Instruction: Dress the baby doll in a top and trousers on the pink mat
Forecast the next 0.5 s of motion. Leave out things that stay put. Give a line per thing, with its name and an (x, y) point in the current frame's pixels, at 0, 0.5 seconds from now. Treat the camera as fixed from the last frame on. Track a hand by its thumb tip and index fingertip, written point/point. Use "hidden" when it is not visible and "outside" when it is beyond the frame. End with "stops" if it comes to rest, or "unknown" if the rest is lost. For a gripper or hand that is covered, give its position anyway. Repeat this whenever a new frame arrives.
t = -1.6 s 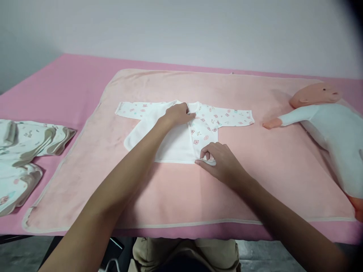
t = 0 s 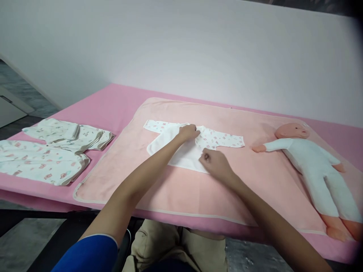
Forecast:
left hand: (200, 131)/(196, 133) (212, 137)/(212, 133)
right hand: (204, 157)/(207, 161) (238, 158)/(239, 153)

